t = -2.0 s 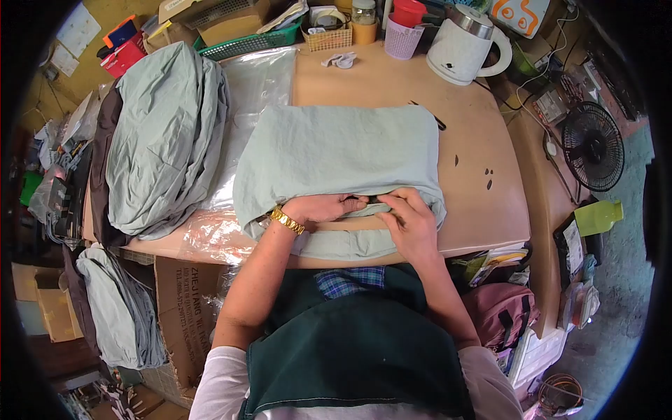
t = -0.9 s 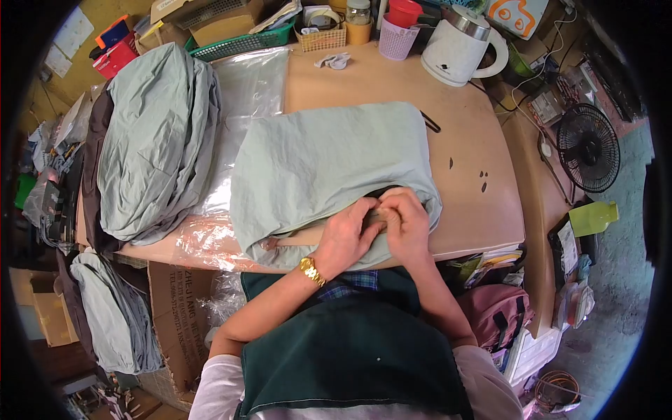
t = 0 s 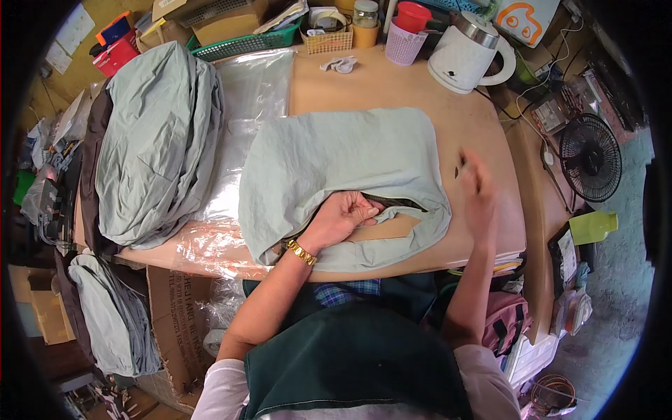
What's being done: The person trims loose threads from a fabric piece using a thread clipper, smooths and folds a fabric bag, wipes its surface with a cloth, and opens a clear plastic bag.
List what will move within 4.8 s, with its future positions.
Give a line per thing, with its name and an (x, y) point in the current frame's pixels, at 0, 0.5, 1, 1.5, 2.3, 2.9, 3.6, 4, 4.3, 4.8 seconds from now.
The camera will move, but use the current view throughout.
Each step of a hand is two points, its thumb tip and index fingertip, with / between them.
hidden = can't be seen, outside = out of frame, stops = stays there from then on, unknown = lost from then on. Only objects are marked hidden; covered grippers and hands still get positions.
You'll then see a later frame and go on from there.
black thread clipper: (463, 160) (394, 228) (396, 228) (392, 232) (405, 202) (392, 225) (405, 213) (403, 241) (381, 214) (385, 215)
left hand: (374, 208)/(371, 214) (377, 219)/(372, 219) (377, 217)/(372, 219) (344, 253)/(336, 255) (374, 213)/(375, 206) (365, 211)/(361, 210) (367, 322)/(362, 315) (317, 271)/(320, 259) (352, 218)/(353, 209) (282, 313)/(278, 319)
right hand: (464, 173)/(466, 151) (392, 231)/(396, 220) (392, 231)/(398, 222) (389, 229)/(394, 224) (402, 205)/(404, 192) (387, 226)/(393, 215) (395, 214)/(409, 193) (394, 245)/(393, 232) (378, 214)/(377, 201) (379, 216)/(381, 207)

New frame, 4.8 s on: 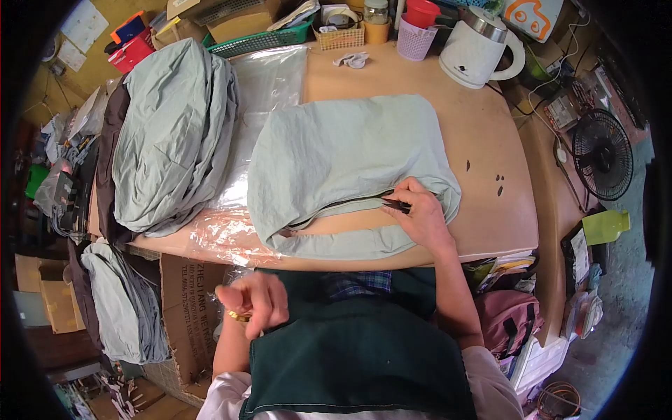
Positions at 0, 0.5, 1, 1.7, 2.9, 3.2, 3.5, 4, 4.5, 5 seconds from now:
light green fabric shoulder bag: (349, 155) (344, 150) (350, 160) (381, 163) (374, 153) (379, 160) (381, 160) (362, 183) (358, 190) (397, 0)
black thread clipper: (396, 205) (383, 201) (474, 158) hidden (442, 112) stops
left hand: (289, 295)/(284, 302) (344, 210)/(344, 194) (288, 226)/(276, 207) (298, 226)/(285, 210) (296, 187)/(278, 180) (332, 255)/(320, 243) (335, 261)/(318, 258) (250, 232)/(229, 208) (272, 139)/(272, 143) (164, 46)/(175, 38)
right hand: (390, 206)/(392, 197) (369, 204)/(370, 195) (463, 159)/(469, 155) (477, 168)/(472, 151) (346, 245)/(350, 242) (343, 245)/(348, 242) (356, 241)/(364, 241) (483, 197)/(488, 182) (431, 139)/(429, 130) (587, 76)/(590, 68)

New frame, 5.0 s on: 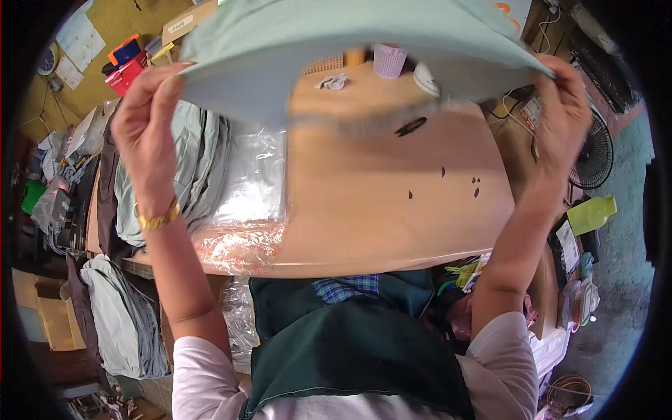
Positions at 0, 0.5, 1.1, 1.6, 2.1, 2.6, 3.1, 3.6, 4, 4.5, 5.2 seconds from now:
light green fabric shoulder bag: (357, 31) (358, 199) (361, 196) (361, 196) (361, 196) (361, 196) (355, 194) (349, 207) (351, 207) (345, 217) (356, 198)
left hand: (174, 79)/(182, 72) (261, 302)/(263, 279) outside outside outside outside (295, 226)/(290, 219) (262, 196)/(261, 203) (369, 203)/(353, 181) (243, 203)/(231, 199) (277, 226)/(275, 229)
right hand: (534, 68)/(536, 59) (443, 234)/(445, 228) (448, 238)/(451, 235) (442, 235)/(444, 231) (443, 229)/(445, 225) (447, 215)/(452, 194) (448, 198)/(448, 192) (435, 193)/(434, 192) (417, 206)/(421, 199) (438, 203)/(436, 205) (449, 191)/(446, 197)

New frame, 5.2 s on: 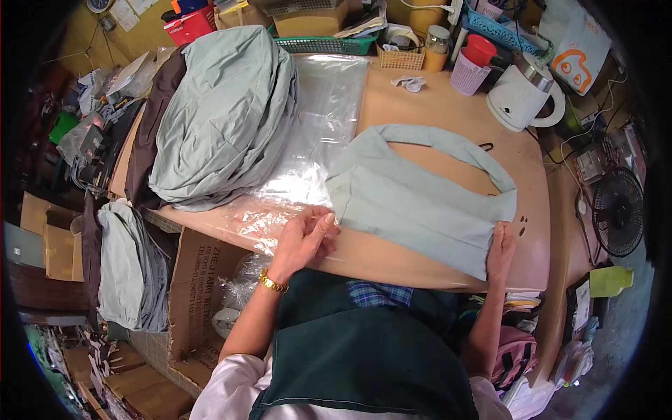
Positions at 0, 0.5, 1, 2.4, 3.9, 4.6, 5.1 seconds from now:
light green fabric shoulder bag: (415, 208) (389, 209) (407, 221) (410, 209) (410, 220) (407, 223) (407, 225)
left hand: (333, 218)/(327, 219) (296, 232)/(273, 217) (324, 189)/(312, 184) (388, 230)/(380, 186) (422, 238)/(419, 210) (418, 242)/(419, 213) (418, 243)/(418, 214)
right hand: (501, 225)/(496, 229) (499, 219)/(503, 216) (468, 260)/(490, 247) (435, 236)/(455, 201) (440, 195)/(441, 183) (479, 165)/(478, 168) (441, 181)/(442, 165)

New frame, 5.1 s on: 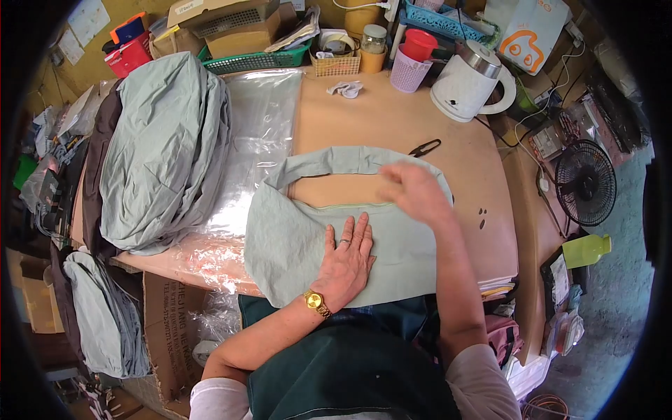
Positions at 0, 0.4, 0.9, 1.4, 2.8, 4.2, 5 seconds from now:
light green fabric shoulder bag: (357, 241) (358, 240) (354, 242) (352, 242) (356, 249) (352, 276) (358, 284)
left hand: (371, 257)/(366, 228) (371, 252)/(366, 219) (370, 256)/(363, 226) (370, 256)/(364, 226) (254, 201)/(262, 183) (303, 231)/(300, 228) (359, 248)/(349, 223)
right hand: (387, 191)/(386, 174) (393, 188)/(397, 191) (366, 203)/(371, 199) (363, 193)/(370, 199) (458, 215)/(459, 200) (403, 189)/(373, 181) (403, 206)/(382, 223)

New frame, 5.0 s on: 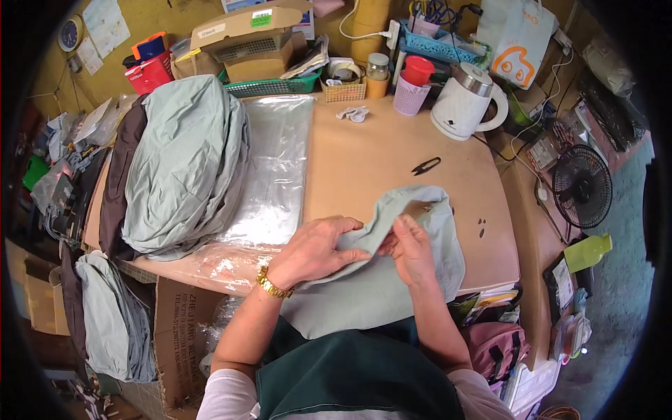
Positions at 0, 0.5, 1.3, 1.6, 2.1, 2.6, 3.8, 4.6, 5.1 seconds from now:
light green fabric shoulder bag: (368, 281) (367, 281) (371, 286) (370, 284) (367, 287) (371, 288) (361, 272) (373, 268) (343, 236)
left hand: (368, 247)/(359, 227) (343, 230)/(332, 237) (386, 218)/(363, 230) (353, 233)/(337, 231) (379, 238)/(359, 234) (387, 212)/(379, 226) (312, 192)/(302, 181) (349, 245)/(345, 248) (260, 187)/(250, 162)
right hand: (405, 212)/(388, 229) (400, 240)/(394, 257) (407, 244)/(397, 257) (413, 222)/(412, 211) (407, 213)/(406, 212) (408, 228)/(401, 213) (351, 296)/(352, 300) (409, 258)/(423, 234) (374, 299)/(380, 266)

